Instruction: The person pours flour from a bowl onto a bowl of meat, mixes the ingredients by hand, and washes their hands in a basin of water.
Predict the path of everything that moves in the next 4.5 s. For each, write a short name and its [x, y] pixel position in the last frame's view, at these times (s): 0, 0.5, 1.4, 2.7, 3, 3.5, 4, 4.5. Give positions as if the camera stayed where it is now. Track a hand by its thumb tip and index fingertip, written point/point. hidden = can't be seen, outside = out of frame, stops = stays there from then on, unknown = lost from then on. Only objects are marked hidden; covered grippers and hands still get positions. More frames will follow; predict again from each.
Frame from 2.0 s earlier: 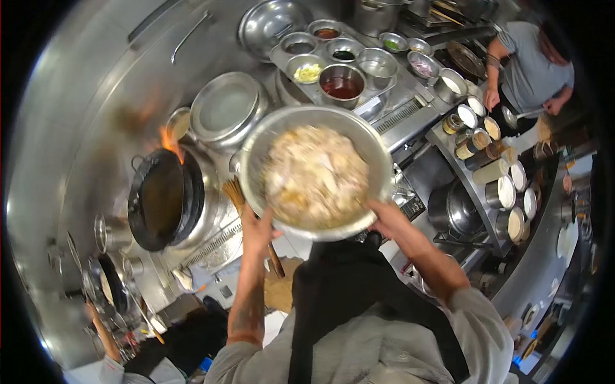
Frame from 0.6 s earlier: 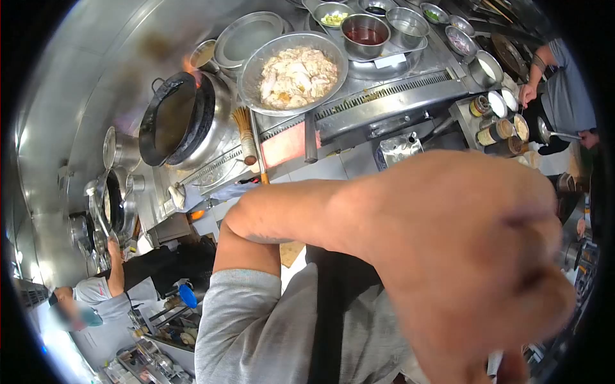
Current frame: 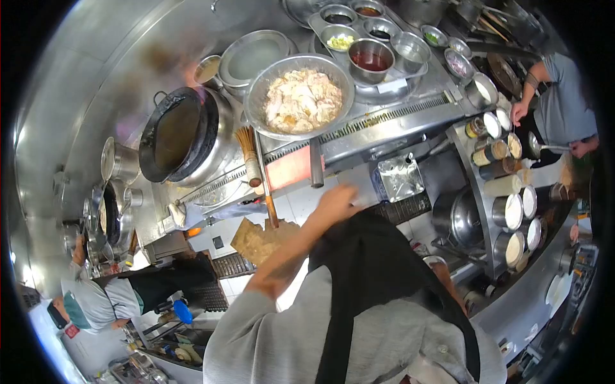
small steel bowl of flour: [508, 211] [508, 211] [508, 211] [509, 211] [504, 209] [474, 172] [294, 75] [277, 83]
white plastic scoop: hidden hidden hidden hidden hidden hidden [296, 44] [276, 55]
left hand: [364, 205]/[353, 195] [259, 237]/[250, 238] [255, 214]/[258, 213] [421, 181]/[414, 186] [494, 212]/[489, 210] [470, 161]/[467, 171] [270, 66]/[266, 80] [257, 71]/[256, 79]
right hand: [429, 262]/[429, 260] [422, 224]/[421, 224] [388, 277]/[391, 273] [530, 218]/[528, 219] [522, 220]/[525, 219] [502, 181]/[504, 180] [314, 51]/[302, 47] [292, 58]/[291, 55]

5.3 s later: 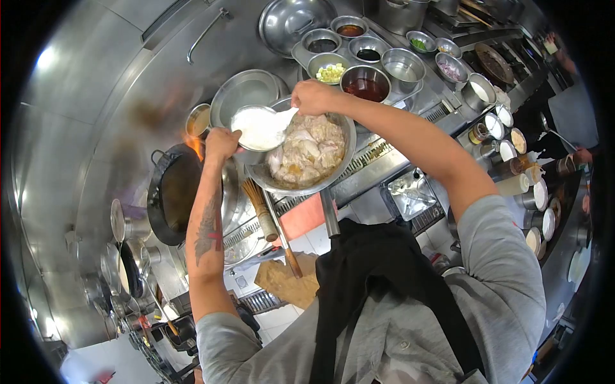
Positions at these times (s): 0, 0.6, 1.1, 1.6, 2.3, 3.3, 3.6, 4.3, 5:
small steel bowl of flour: [258, 130] [265, 135] [247, 136] [260, 136] [246, 140] [231, 144] [257, 142] [234, 149] [417, 125]
white plastic scoop: [283, 118] [286, 117] [288, 116] [276, 116] [259, 116] [290, 121] [293, 119] [302, 114] [341, 99]
left hand: [240, 130]/[237, 142] [245, 131]/[242, 143] [231, 133]/[228, 145] [242, 130]/[240, 143] [228, 139]/[227, 151] [212, 150]/[215, 161] [236, 145]/[236, 159] [215, 155]/[218, 166] [401, 118]/[400, 129]
right hand: [302, 109]/[298, 104] [283, 125]/[286, 124] [303, 112]/[304, 110] [286, 125]/[288, 125] [280, 113]/[280, 113] [304, 124]/[305, 123] [293, 122]/[292, 121] [319, 117]/[319, 115] [442, 119]/[437, 113]

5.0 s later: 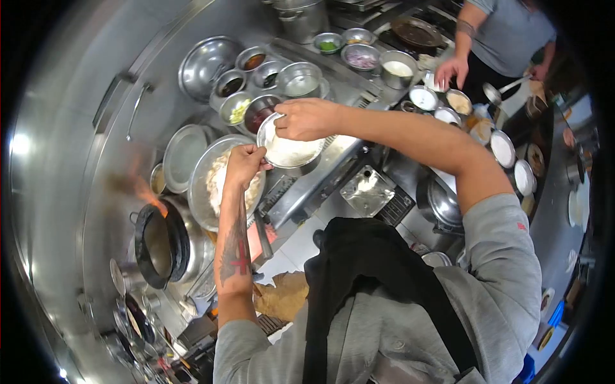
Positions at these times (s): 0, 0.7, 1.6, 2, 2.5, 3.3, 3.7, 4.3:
small steel bowl of flour: [291, 142] [252, 142] [202, 178] [375, 163] [480, 186] [485, 173] [485, 173] hidden
white plastic scoop: [212, 151] [227, 128] hidden hidden hidden hidden hidden hidden
left hand: [266, 145]/[266, 156] [219, 168]/[223, 177] [188, 205]/[192, 206] [354, 167]/[352, 175] [491, 178]/[482, 179] [306, 204]/[302, 202] [227, 293]/[228, 288] [191, 254]/[184, 252]
right hand: [288, 134]/[286, 129] [250, 124]/[243, 120] [225, 159]/[225, 155] [413, 180]/[419, 173] [497, 206]/[500, 210] [367, 160]/[363, 160] [251, 217]/[251, 209] [220, 201]/[207, 181]

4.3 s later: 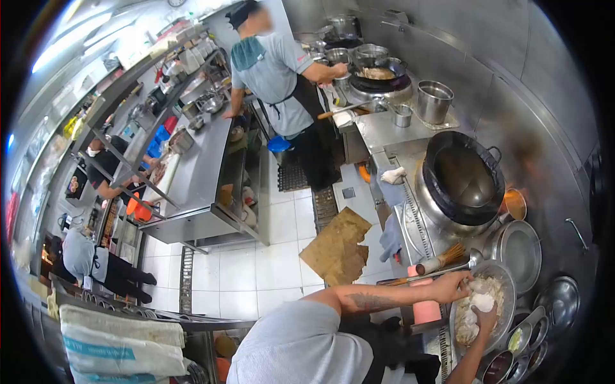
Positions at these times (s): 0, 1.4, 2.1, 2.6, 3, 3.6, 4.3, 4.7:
left hand: [467, 291]/[471, 277] [497, 312]/[502, 301] [476, 317]/[473, 312] [500, 314]/[499, 302] [491, 298]/[489, 296] [483, 319]/[487, 310] [498, 289]/[499, 275] [494, 308]/[501, 296]
right hand: [477, 308]/[498, 301] [494, 313]/[499, 308] [478, 327]/[482, 319] [499, 327]/[501, 326] [485, 320]/[486, 316] [494, 311]/[498, 300] [503, 305]/[497, 305] [507, 304]/[503, 301]

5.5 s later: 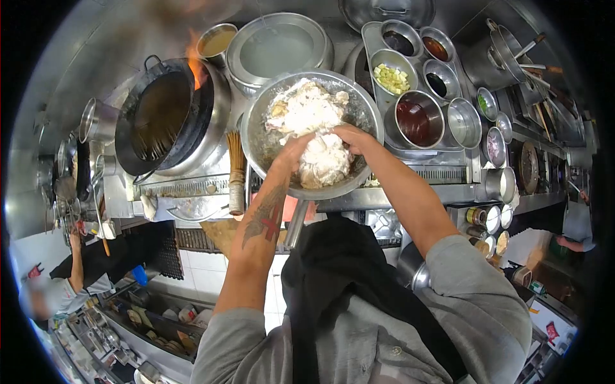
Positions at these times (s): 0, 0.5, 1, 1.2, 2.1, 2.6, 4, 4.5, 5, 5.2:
pile of raw meat pieces: [310, 132] [317, 142] [313, 130] [313, 132] [311, 134] [313, 131] [322, 151] [314, 144] [316, 147] [319, 151]
left hand: [309, 132]/[313, 137] [303, 130]/[296, 122] [309, 140]/[311, 142] [309, 146]/[306, 139] [310, 113]/[302, 124] [325, 157]/[316, 146] [327, 144]/[324, 129] [297, 132]/[289, 141] [324, 145]/[321, 132] [302, 140]/[296, 123]
right hand: [321, 130]/[321, 131] [330, 129]/[330, 125] [317, 145]/[322, 144] [328, 141]/[327, 127] [323, 110]/[326, 111] [340, 140]/[330, 127] [350, 140]/[348, 131] [334, 142]/[335, 144] [337, 159]/[331, 143] [344, 138]/[344, 132]

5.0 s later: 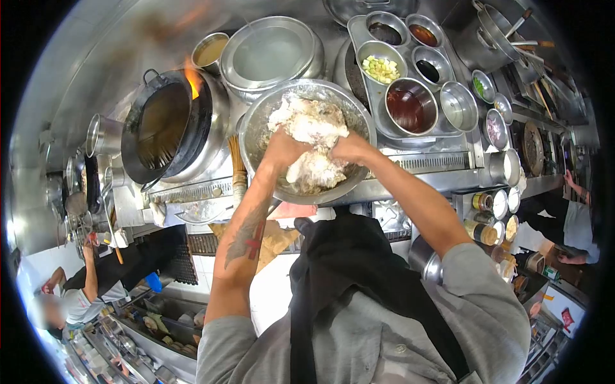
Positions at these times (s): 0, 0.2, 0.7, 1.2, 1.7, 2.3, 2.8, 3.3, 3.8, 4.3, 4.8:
left hand: [314, 138]/[311, 126] [293, 135]/[287, 120] [269, 144]/[275, 141] [272, 128]/[287, 131] [285, 150]/[280, 152] [291, 146]/[281, 146] [306, 141]/[300, 148] [311, 138]/[302, 135] [278, 131]/[275, 110] [273, 130]/[272, 124] [283, 152]/[279, 151]
right hand: [329, 152]/[323, 136] [334, 130]/[335, 125] [340, 115]/[339, 114] [288, 111]/[293, 109] [312, 156]/[306, 149] [337, 125]/[340, 125] [325, 127]/[325, 125] [303, 116]/[300, 105] [311, 112]/[316, 110] [313, 104]/[312, 102] [329, 98]/[330, 101]

